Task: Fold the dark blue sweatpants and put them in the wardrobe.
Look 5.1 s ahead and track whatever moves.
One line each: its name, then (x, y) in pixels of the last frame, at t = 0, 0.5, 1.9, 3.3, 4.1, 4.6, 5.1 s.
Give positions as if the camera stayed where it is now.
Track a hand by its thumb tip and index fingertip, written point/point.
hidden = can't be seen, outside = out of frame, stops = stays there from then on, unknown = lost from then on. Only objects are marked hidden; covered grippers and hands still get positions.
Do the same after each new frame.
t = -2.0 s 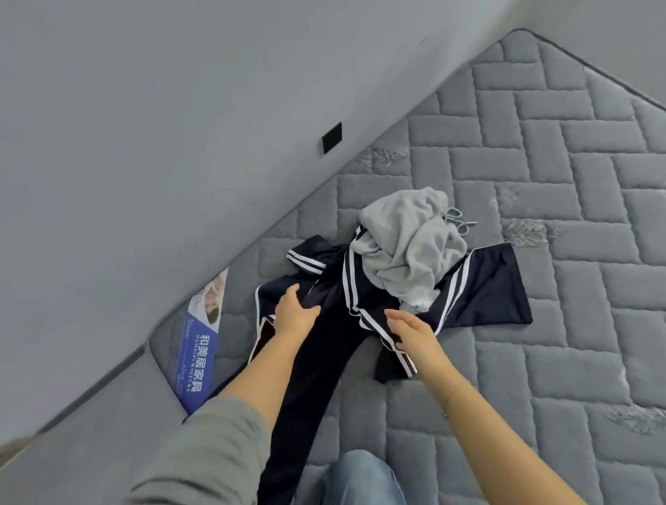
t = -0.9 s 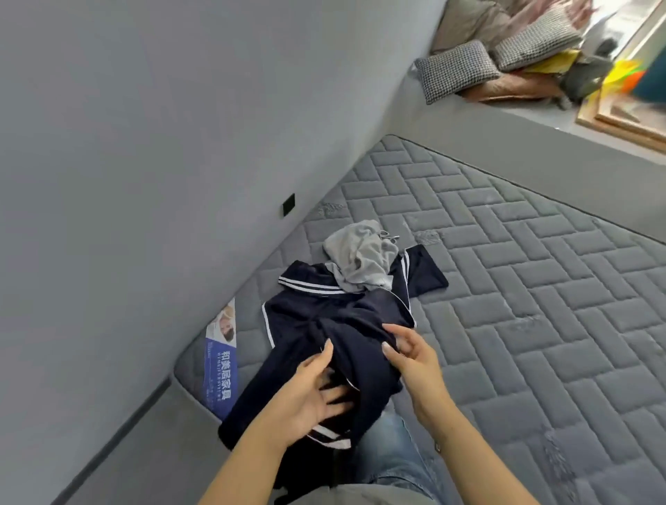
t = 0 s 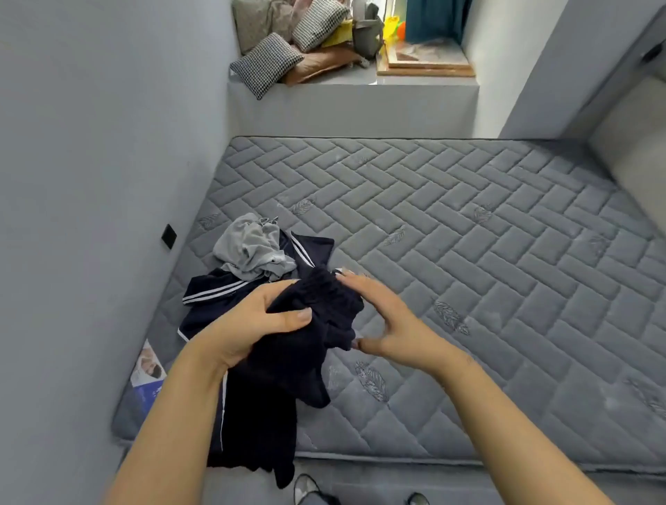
dark blue sweatpants with white stripes: (297, 344) (383, 468) hidden outside outside outside outside
left hand: (320, 314)/(331, 298) (322, 389)/(329, 382) unknown
right hand: (352, 342)/(335, 276) (439, 424)/(440, 417) unknown

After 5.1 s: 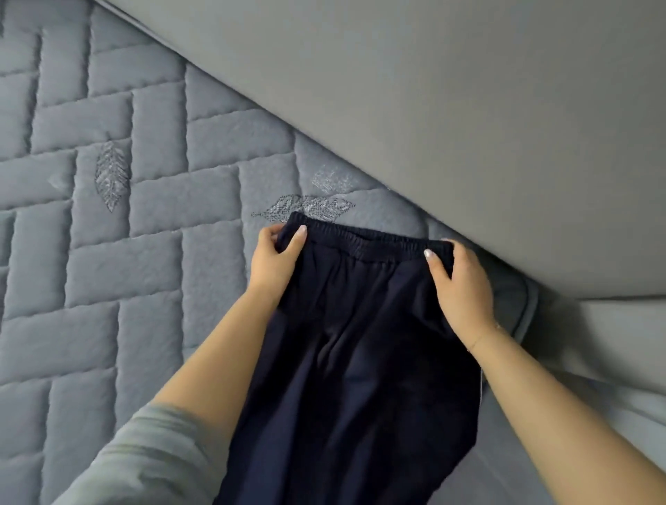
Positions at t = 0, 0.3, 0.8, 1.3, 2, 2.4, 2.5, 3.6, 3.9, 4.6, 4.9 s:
dark blue sweatpants with white stripes: (354, 396) (335, 427) (305, 445) (253, 504) outside outside outside (250, 404) (227, 456) outside outside
left hand: (303, 231)/(291, 233) (256, 366)/(241, 361) outside outside outside outside outside outside outside outside outside
right hand: (427, 253)/(440, 245) (411, 360)/(427, 328) outside outside outside outside outside outside outside outside outside

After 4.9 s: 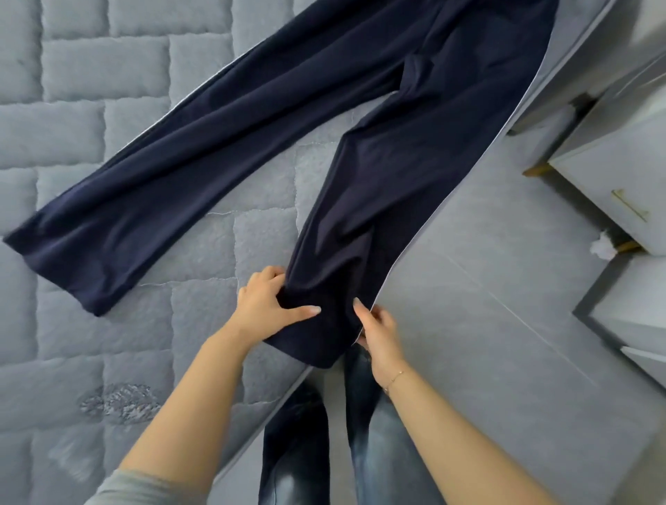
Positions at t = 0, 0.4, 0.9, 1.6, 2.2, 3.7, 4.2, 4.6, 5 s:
dark blue sweatpants with white stripes: (359, 151) (340, 163) (336, 130) (336, 130) (386, 116) (359, 124) (383, 110) (380, 159) (383, 150)
left hand: (320, 306)/(304, 285) (205, 287)/(186, 300) (292, 270)/(289, 248) outside outside outside outside (482, 113)/(473, 98) (410, 57)/(411, 43)
right hand: (351, 300)/(352, 303) (293, 347)/(292, 341) (389, 256)/(392, 244) outside outside outside outside outside (537, 16)/(513, 21)

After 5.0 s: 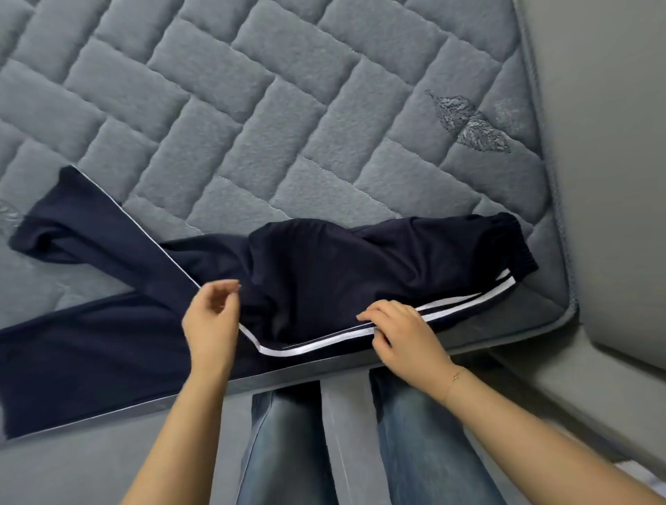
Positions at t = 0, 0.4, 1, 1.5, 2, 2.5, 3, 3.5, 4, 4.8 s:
dark blue sweatpants with white stripes: (255, 302) (240, 303) (216, 300) (246, 308) (190, 326) (162, 339) (156, 350) (151, 339) (157, 348) (246, 299)
left hand: (233, 296)/(241, 286) (130, 210)/(96, 221) outside outside/(9, 381) outside/(7, 402) outside (8, 402)/(6, 401) outside (97, 373)/(102, 350) (371, 332)/(387, 288)
right hand: (379, 333)/(361, 319) (216, 312)/(210, 288) (158, 367)/(157, 360) (187, 385)/(184, 396) (179, 385)/(174, 394) (160, 386)/(157, 394) (159, 392)/(167, 397) (100, 396)/(121, 389) (232, 371)/(226, 369) (454, 324)/(455, 320)

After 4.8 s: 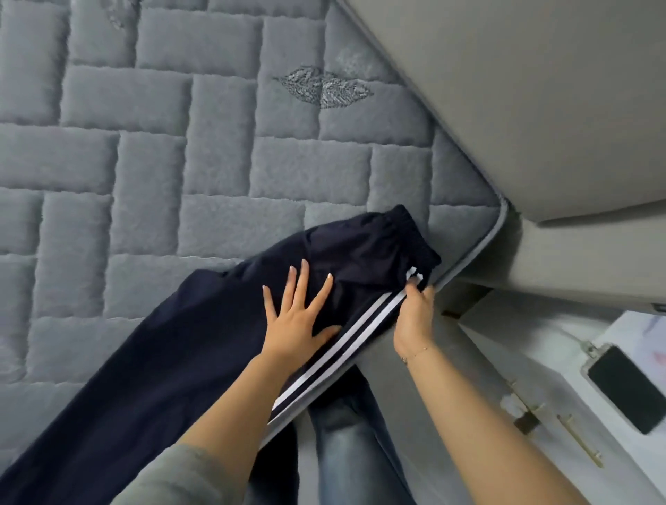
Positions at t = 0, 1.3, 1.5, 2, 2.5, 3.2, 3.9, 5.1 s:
dark blue sweatpants with white stripes: (193, 359) (218, 370) (216, 367) (214, 384) (172, 419) (131, 458) outside outside
left hand: (338, 324)/(327, 273) (199, 257)/(209, 260) (195, 245)/(185, 236) (226, 306)/(214, 301) (194, 359)/(198, 340) (159, 414)/(130, 412) outside outside
right hand: (406, 273)/(408, 269) (349, 271)/(351, 237) (349, 271)/(350, 237) (384, 256)/(412, 215) (307, 318)/(294, 302) (259, 376)/(235, 334) (123, 450)/(107, 410) (126, 407)/(98, 382)

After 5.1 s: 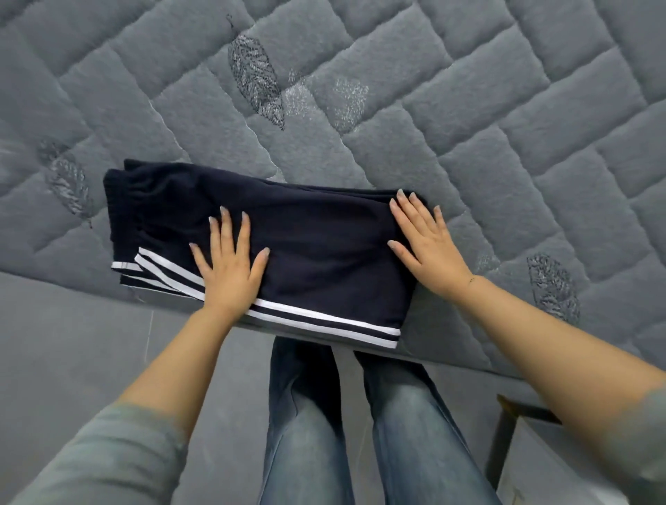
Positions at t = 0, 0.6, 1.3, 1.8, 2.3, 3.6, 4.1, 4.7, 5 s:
dark blue sweatpants with white stripes: (276, 250) (264, 247) (158, 235) (166, 230) (149, 303) hidden hidden hidden hidden
left hand: (264, 249)/(240, 215) (379, 328)/(380, 293) (88, 268)/(77, 258) (140, 259)/(163, 273) (123, 340)/(157, 321) unknown
right hand: (391, 239)/(393, 201) (397, 212)/(408, 190) (117, 142)/(117, 150) (157, 179)/(186, 158) (124, 265)/(147, 256) unknown

